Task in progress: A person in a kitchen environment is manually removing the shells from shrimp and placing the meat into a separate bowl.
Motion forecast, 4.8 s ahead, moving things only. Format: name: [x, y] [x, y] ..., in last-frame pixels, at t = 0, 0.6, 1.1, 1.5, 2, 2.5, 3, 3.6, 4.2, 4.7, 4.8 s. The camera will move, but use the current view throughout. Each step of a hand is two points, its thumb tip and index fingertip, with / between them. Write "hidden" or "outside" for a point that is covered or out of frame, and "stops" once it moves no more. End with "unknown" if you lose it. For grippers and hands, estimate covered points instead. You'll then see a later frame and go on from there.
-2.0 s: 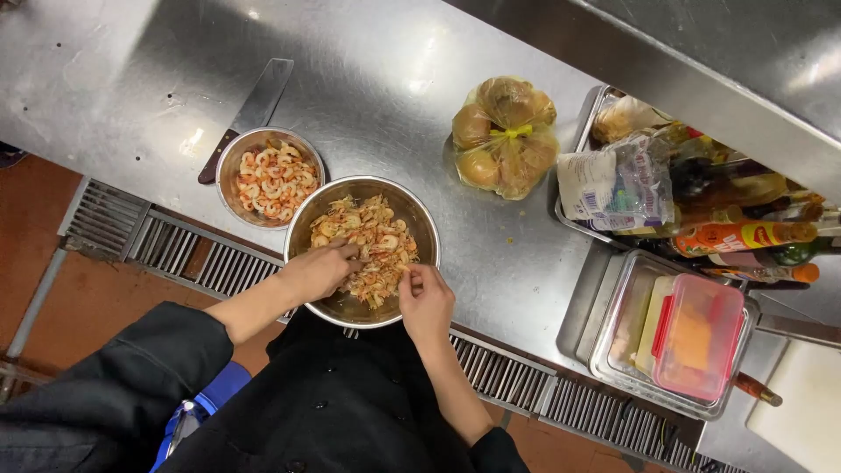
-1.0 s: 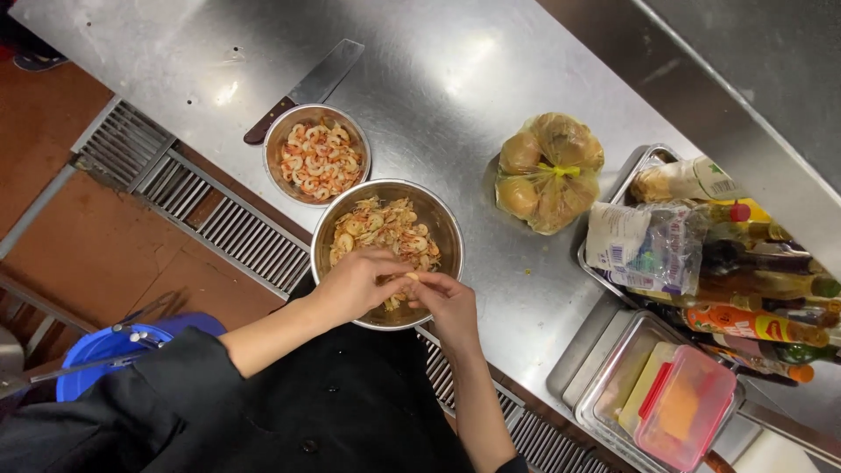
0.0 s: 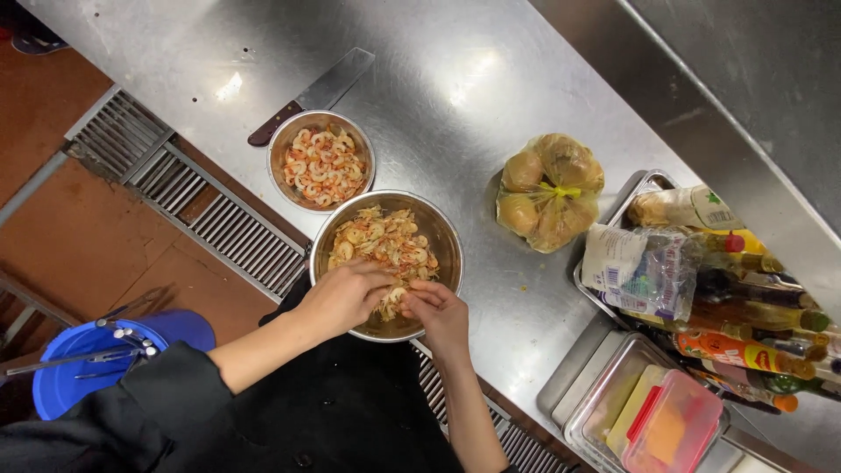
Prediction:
small shrimp: [396, 298] [394, 313] [356, 236] hidden hidden hidden hidden hidden hidden hidden hidden
small shrimp: hidden hidden hidden hidden hidden [375, 301] [395, 294] [404, 310] [394, 313] stops
left hand: [385, 291]/[395, 288] [388, 314]/[385, 319] [370, 303]/[369, 306] [381, 257]/[384, 251] [376, 283]/[370, 280] [369, 305]/[371, 300] [385, 297]/[395, 281] [360, 297]/[366, 289] [390, 318]/[391, 310] [381, 301]/[382, 303] [378, 293]/[375, 300]
right hand: [406, 297]/[413, 282] [395, 316]/[403, 308] [374, 247]/[385, 226] [422, 284]/[418, 269] [391, 291]/[398, 275] [378, 308]/[377, 302] [401, 298]/[406, 293] [407, 312]/[413, 302] [391, 321]/[401, 303] [392, 321]/[400, 299] [395, 320]/[404, 296]

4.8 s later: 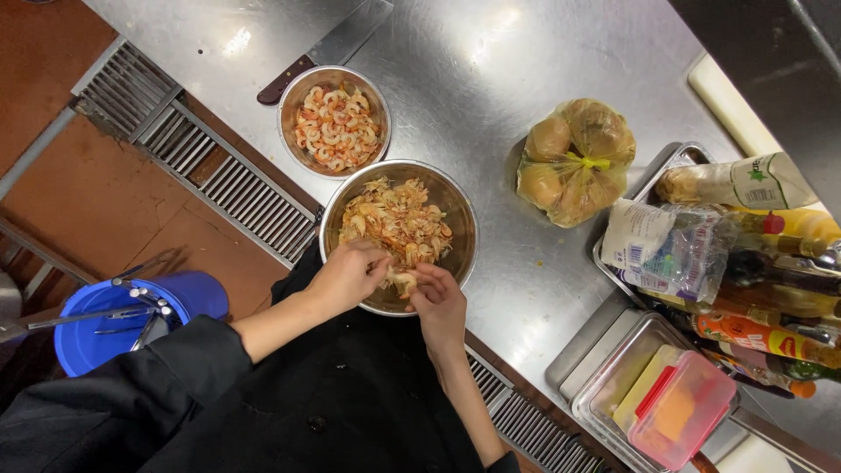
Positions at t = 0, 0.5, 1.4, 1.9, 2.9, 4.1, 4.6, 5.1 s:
small shrimp: [405, 282] [408, 284] [395, 249] hidden hidden hidden hidden hidden
small shrimp: hidden hidden hidden hidden [414, 273] [406, 276] [411, 275] [412, 292]
left hand: [390, 263]/[387, 270] [401, 280]/[404, 274] [371, 282]/[367, 286] [362, 233]/[365, 222] [408, 269]/[414, 262] [398, 266]/[399, 264] [396, 274]/[403, 262] [405, 289]/[397, 291]
right hand: [407, 290]/[417, 267] [414, 285]/[426, 262] [398, 250]/[399, 224] [425, 213]/[424, 194] [419, 271]/[426, 260] [413, 281]/[415, 263] [419, 277]/[427, 260] [413, 286]/[418, 276]

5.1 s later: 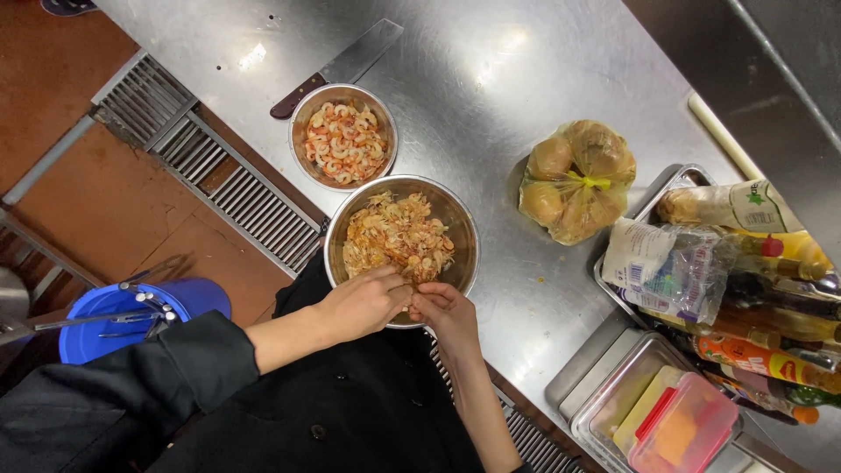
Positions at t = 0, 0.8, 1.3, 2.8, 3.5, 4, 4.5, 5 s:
small shrimp: hidden hidden hidden [413, 287] [431, 259] [426, 259] [420, 252] hidden
left hand: [406, 301]/[398, 302] [395, 293]/[388, 298] [364, 245]/[365, 242] [403, 291]/[414, 283] [399, 230]/[401, 231] [414, 257]/[424, 254] [413, 233]/[416, 232] [362, 236]/[362, 239]
right hand: [414, 298]/[420, 288] [423, 294]/[427, 289] [420, 197]/[418, 178] [412, 293]/[420, 283] [431, 264]/[439, 254] [426, 266]/[447, 249] [425, 259]/[443, 246] [429, 199]/[440, 182]

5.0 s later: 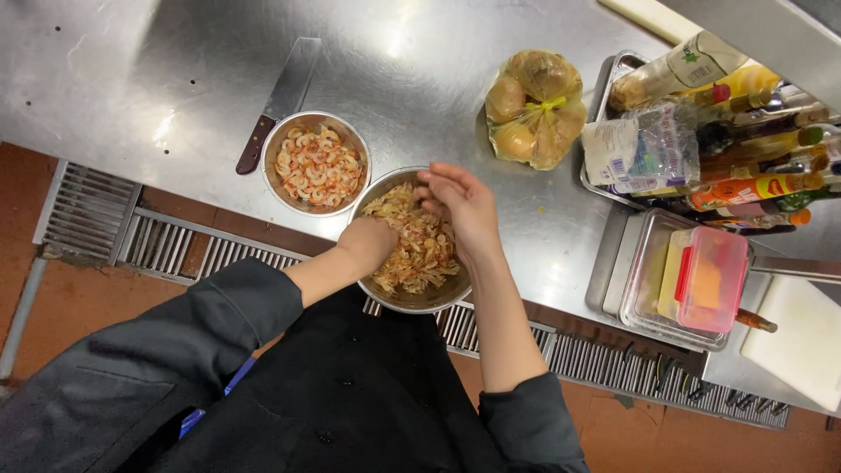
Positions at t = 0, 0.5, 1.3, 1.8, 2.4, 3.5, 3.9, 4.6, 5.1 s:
left hand: [374, 245]/[376, 248] [406, 256]/[397, 248] [440, 263]/[442, 251] [437, 250]/[437, 247] [438, 262]/[446, 256] [441, 255]/[443, 251] [439, 248]/[439, 248] [388, 266]/[381, 271] [412, 265]/[393, 268]
right hand: [432, 183]/[432, 165] [414, 274]/[417, 260] [453, 266]/[444, 262] [439, 264]/[444, 257] [440, 265]/[452, 243] [448, 263]/[457, 245] [448, 257]/[455, 243] [414, 197]/[416, 178] [407, 286]/[413, 267]

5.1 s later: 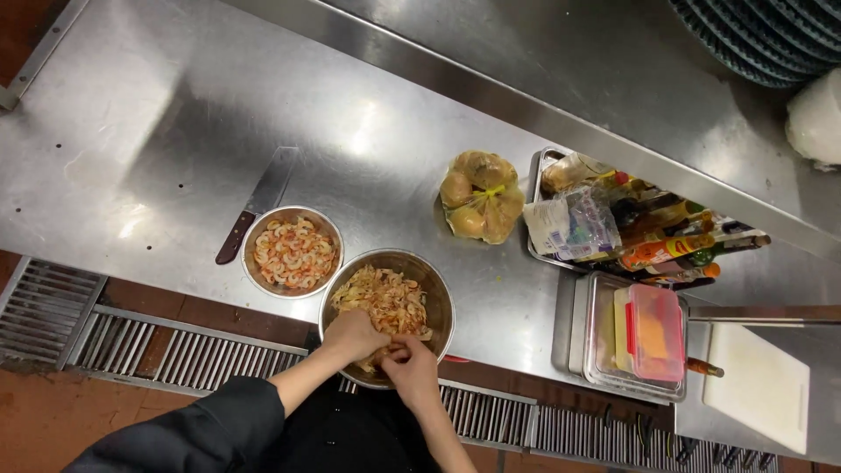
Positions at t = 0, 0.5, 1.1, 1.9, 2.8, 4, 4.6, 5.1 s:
small shrimp: hidden [404, 335] [428, 338] [410, 338] [409, 321] [418, 318] [412, 320] hidden
left hand: [387, 340]/[370, 344] [394, 331]/[395, 321] [399, 328]/[407, 306] [403, 337]/[404, 337] [392, 314]/[395, 306] [388, 320]/[390, 310] [403, 317]/[403, 316] [376, 334]/[368, 337]
right hand: [384, 360]/[389, 342] [407, 339]/[402, 332] [432, 344]/[430, 331] [417, 346]/[411, 339] [412, 328]/[410, 323] [427, 320]/[420, 318] [420, 321]/[416, 320] [411, 271]/[406, 258]

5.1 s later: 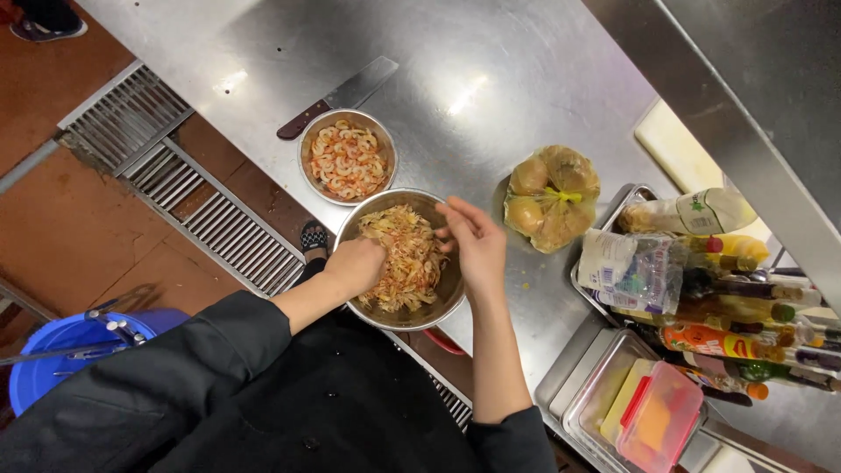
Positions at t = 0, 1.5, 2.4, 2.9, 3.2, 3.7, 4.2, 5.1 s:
small shrimp: hidden [421, 274] [431, 269] [441, 263] [444, 260] [443, 257] [442, 256] [465, 261]
left hand: [384, 267]/[375, 267] [416, 277]/[417, 263] [428, 266]/[431, 263] [419, 252]/[428, 245] [435, 262]/[439, 258] [413, 250]/[412, 252] [440, 254]/[437, 248] [400, 238]/[408, 234]
right hand: [449, 213]/[451, 200] [427, 276]/[426, 271] [431, 275]/[429, 268] [443, 273]/[451, 253] [441, 272]/[453, 244] [448, 263]/[460, 241] [443, 263]/[454, 246] [476, 274]/[485, 256]

